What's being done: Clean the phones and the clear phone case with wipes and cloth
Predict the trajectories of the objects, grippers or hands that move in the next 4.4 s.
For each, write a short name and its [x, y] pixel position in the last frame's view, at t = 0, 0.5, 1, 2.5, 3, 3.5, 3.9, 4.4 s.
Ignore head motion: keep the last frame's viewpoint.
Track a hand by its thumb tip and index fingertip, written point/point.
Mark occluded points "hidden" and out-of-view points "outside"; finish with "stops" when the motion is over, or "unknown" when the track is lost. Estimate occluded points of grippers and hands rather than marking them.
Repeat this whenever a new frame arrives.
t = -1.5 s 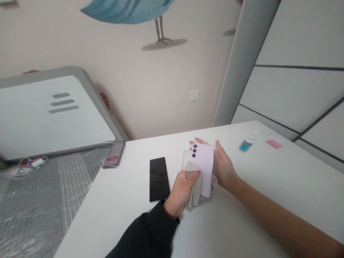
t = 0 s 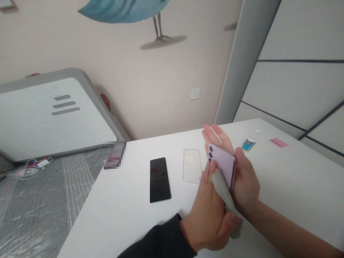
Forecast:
lilac smartphone: [224, 169] [214, 170] [196, 169] hidden hidden [213, 150] hidden hidden
gray cleaning cloth: [223, 192] [210, 177] [189, 188] [210, 174] [204, 173] [224, 177] [218, 175] [220, 177]
left hand: [236, 211]/[223, 166] [216, 188]/[210, 157] [194, 163]/[198, 163] [214, 181]/[206, 153] [210, 175]/[202, 149] [229, 192]/[222, 161] [220, 186]/[214, 157] [226, 189]/[218, 158]
right hand: [231, 146]/[210, 131] [218, 149]/[207, 141] [208, 142]/[200, 143] unknown

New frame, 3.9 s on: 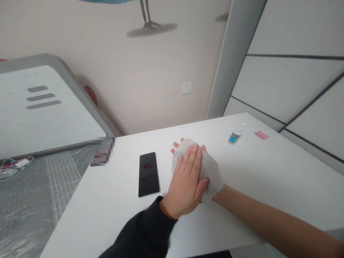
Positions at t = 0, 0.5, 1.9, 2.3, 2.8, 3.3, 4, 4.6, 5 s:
lilac smartphone: hidden hidden [208, 147] [199, 160] [196, 163] [170, 161] [163, 169] [168, 169] [167, 170]
gray cleaning cloth: [204, 168] [206, 169] [161, 157] [180, 165] [182, 168] [156, 168] [152, 167] [159, 170] [161, 171]
clear phone case: [178, 156] [178, 156] [178, 156] [178, 156] [178, 156] [178, 156] [189, 157] [188, 151] [188, 151]
left hand: [206, 178]/[202, 150] [211, 180]/[206, 151] [164, 148]/[168, 152] [186, 159]/[185, 161] [195, 174]/[185, 176] [170, 169]/[166, 170] [160, 172]/[156, 176] [162, 176]/[158, 178] [163, 178]/[157, 167]

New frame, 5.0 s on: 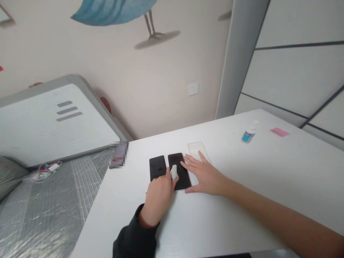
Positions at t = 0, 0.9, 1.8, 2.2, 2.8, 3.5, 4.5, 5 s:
lilac smartphone: [180, 171] [183, 180] stops
gray cleaning cloth: [174, 173] [174, 158] [186, 161] [198, 151] [198, 156] [192, 171] [187, 163] [194, 160]
clear phone case: [198, 153] [198, 153] [198, 153] [198, 153] [198, 153] hidden [188, 162] [192, 159]
left hand: [175, 179]/[169, 168] [171, 162]/[174, 156] [186, 151]/[180, 153] [185, 141]/[181, 140] [194, 141]/[191, 137] [186, 160]/[185, 161] [178, 157]/[161, 140] [200, 179]/[194, 153]
right hand: [184, 195]/[180, 163] [183, 189]/[177, 165] [192, 157]/[184, 156] [201, 141]/[197, 137] [198, 152]/[203, 133] [188, 162]/[188, 163] [198, 147]/[185, 154] [204, 141]/[182, 149]

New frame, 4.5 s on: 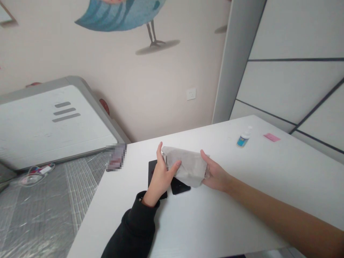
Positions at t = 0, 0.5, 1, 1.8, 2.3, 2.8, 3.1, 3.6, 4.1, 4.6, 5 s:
gray cleaning cloth: [185, 166] [192, 163] [204, 168] [194, 158] [190, 159] [193, 159] [197, 162] [189, 167] [188, 170] [183, 170] [178, 163]
clear phone case: [186, 165] [191, 162] [186, 159] [196, 162] [197, 165] [198, 168] [197, 152] [190, 154] [187, 156] [185, 158] [183, 158]
left hand: [176, 160]/[160, 143] [198, 182]/[192, 157] [208, 190]/[207, 163] [201, 177]/[194, 154] [188, 166]/[183, 147] [199, 169]/[206, 160] [206, 174]/[216, 166] [183, 158]/[201, 153] [179, 157]/[199, 155] [172, 158]/[183, 154] [167, 156]/[177, 153]
right hand: [196, 151]/[183, 157] [201, 145]/[180, 152] [209, 142]/[183, 153] [198, 151]/[186, 151] [199, 155]/[185, 149] [201, 164]/[193, 145] [209, 153]/[196, 141] [189, 183]/[188, 146] [188, 187]/[183, 150] [182, 194]/[177, 157] [180, 193]/[174, 159]

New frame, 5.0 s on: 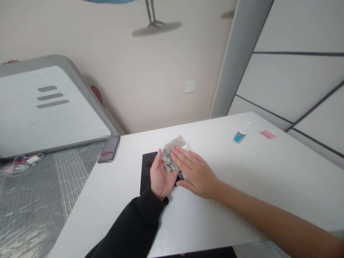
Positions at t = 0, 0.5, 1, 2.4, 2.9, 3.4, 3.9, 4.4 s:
gray cleaning cloth: [173, 157] [191, 174] [181, 157] [201, 167] [177, 157] [200, 171] [191, 164] [182, 162]
clear phone case: [178, 152] [193, 151] [186, 161] [191, 150] [182, 163] [194, 145] [191, 145] [186, 157]
left hand: [162, 150]/[172, 146] [189, 161]/[203, 162] [182, 162]/[194, 152] [215, 193]/[215, 159] [179, 160]/[188, 144] [216, 199]/[215, 162] [202, 181]/[204, 152] [177, 159]/[191, 149]
right hand: [173, 187]/[169, 153] [188, 157]/[191, 134] [183, 180]/[191, 149] [205, 137]/[186, 140] [180, 177]/[184, 147] [204, 141]/[194, 131] [201, 155]/[193, 136] [182, 175]/[189, 145]

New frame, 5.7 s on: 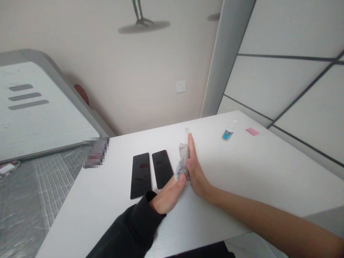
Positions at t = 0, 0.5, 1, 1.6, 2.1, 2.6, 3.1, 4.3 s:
gray cleaning cloth: [182, 163] [186, 169] [166, 162] [168, 164] [145, 145] [177, 159] [173, 160] [168, 157]
clear phone case: [188, 150] [182, 146] [173, 164] [179, 158] [184, 152] [182, 152] [178, 161] [182, 166]
left hand: [181, 173]/[193, 156] [192, 183]/[200, 157] [176, 167]/[178, 150] [178, 159]/[175, 154] [152, 152]/[161, 147] [186, 175]/[185, 153] [179, 169]/[177, 148] [176, 168]/[170, 146]
right hand: [187, 160]/[191, 135] [193, 148]/[180, 134] [173, 185]/[166, 155] [182, 151]/[178, 149] [187, 139]/[182, 144] [185, 142]/[175, 147] [182, 152]/[164, 151] [176, 160]/[163, 164]

